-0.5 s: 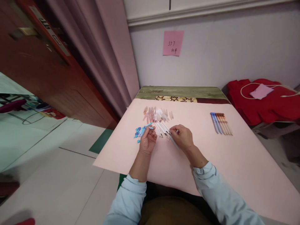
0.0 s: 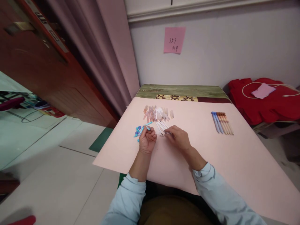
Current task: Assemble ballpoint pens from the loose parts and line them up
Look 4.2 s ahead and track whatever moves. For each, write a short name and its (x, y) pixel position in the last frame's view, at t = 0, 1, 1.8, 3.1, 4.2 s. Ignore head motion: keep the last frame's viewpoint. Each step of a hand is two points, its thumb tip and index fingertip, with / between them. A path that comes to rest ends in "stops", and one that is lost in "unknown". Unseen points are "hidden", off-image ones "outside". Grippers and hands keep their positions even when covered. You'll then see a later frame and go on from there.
light blue pen body with clip: (149, 129) (148, 128) (149, 128) (156, 127) (161, 130)
white ink refill: hidden hidden (156, 127) (163, 127) (163, 130)
left hand: (146, 126)/(149, 128) (145, 125)/(149, 129) (147, 125)/(150, 129) (155, 127)/(156, 128) (158, 128)/(159, 131)
right hand: (167, 134)/(165, 132) (169, 135)/(165, 134) (158, 127)/(157, 129) (168, 128)/(167, 127) (165, 131)/(164, 131)

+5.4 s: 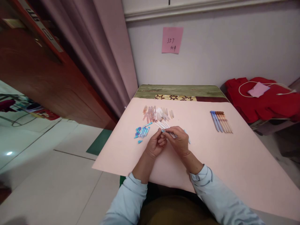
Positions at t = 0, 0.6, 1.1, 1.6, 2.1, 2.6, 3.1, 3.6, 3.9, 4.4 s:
light blue pen body with clip: (163, 131) (157, 129) stops
left hand: (160, 128)/(162, 132) (154, 128)/(157, 130) (152, 127)/(155, 129) stops
right hand: (166, 132)/(165, 131) (176, 126)/(175, 126) (177, 128)/(176, 129) (180, 143)/(179, 143) (192, 135)/(191, 136) (188, 139)/(186, 139) (184, 140)/(183, 140) stops

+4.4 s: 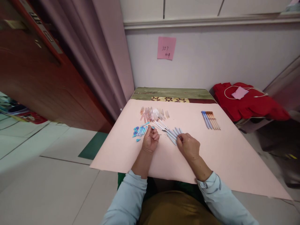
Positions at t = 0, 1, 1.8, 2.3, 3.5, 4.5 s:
light blue pen body with clip: (152, 128) (159, 130) (161, 130) (161, 130) (156, 128) (158, 128)
light blue pen front barrel: hidden hidden (168, 128) (166, 125) (158, 123) (162, 125)
left hand: (150, 125)/(153, 129) (158, 128)/(163, 126) (159, 128)/(162, 127) (159, 128)/(161, 127) (154, 127)/(157, 125) (158, 127)/(160, 126)
right hand: (180, 138)/(179, 138) (169, 136)/(168, 136) (169, 130)/(170, 129) (165, 128)/(166, 128) (166, 128)/(167, 125) (165, 117)/(164, 119)

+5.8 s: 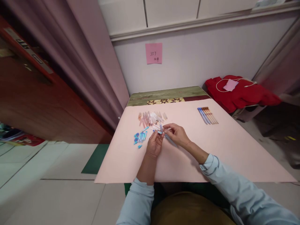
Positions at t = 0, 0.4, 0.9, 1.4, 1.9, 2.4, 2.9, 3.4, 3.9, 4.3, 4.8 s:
light blue pen front barrel: (161, 128) (165, 127) (167, 133) (169, 133) (169, 134) stops
right hand: (165, 131)/(163, 128) (166, 129)/(166, 129) (168, 134)/(167, 132) (168, 133)/(167, 132) (167, 134)/(167, 133) (167, 134)/(166, 134) (167, 134)/(166, 134) (168, 133)/(168, 136) (166, 135)/(168, 132) (168, 133)/(169, 139) (167, 135)/(169, 134)

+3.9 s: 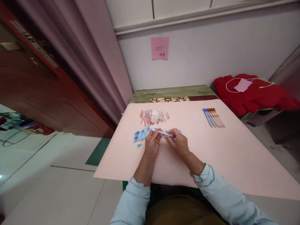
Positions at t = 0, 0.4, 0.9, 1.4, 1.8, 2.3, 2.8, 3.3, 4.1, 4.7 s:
right hand: (166, 136)/(168, 133) (168, 134)/(169, 140) (167, 136)/(169, 135) (169, 134)/(169, 139) (166, 136)/(167, 135) (167, 136)/(167, 138) (168, 135)/(169, 133) (167, 136)/(168, 136) stops

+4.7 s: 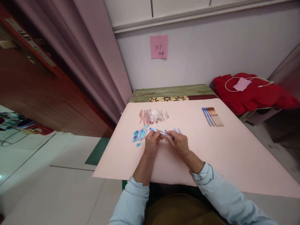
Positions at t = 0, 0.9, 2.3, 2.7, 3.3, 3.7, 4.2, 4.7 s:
small blue pen end cap: hidden hidden hidden hidden hidden (135, 136) (130, 133) (152, 128)
left hand: (160, 131)/(160, 133) (156, 130)/(156, 130) (160, 131)/(161, 131) (162, 132)/(160, 132) (134, 137)/(132, 139) (136, 138)/(135, 141) (133, 132)/(129, 133) (151, 129)/(150, 127)

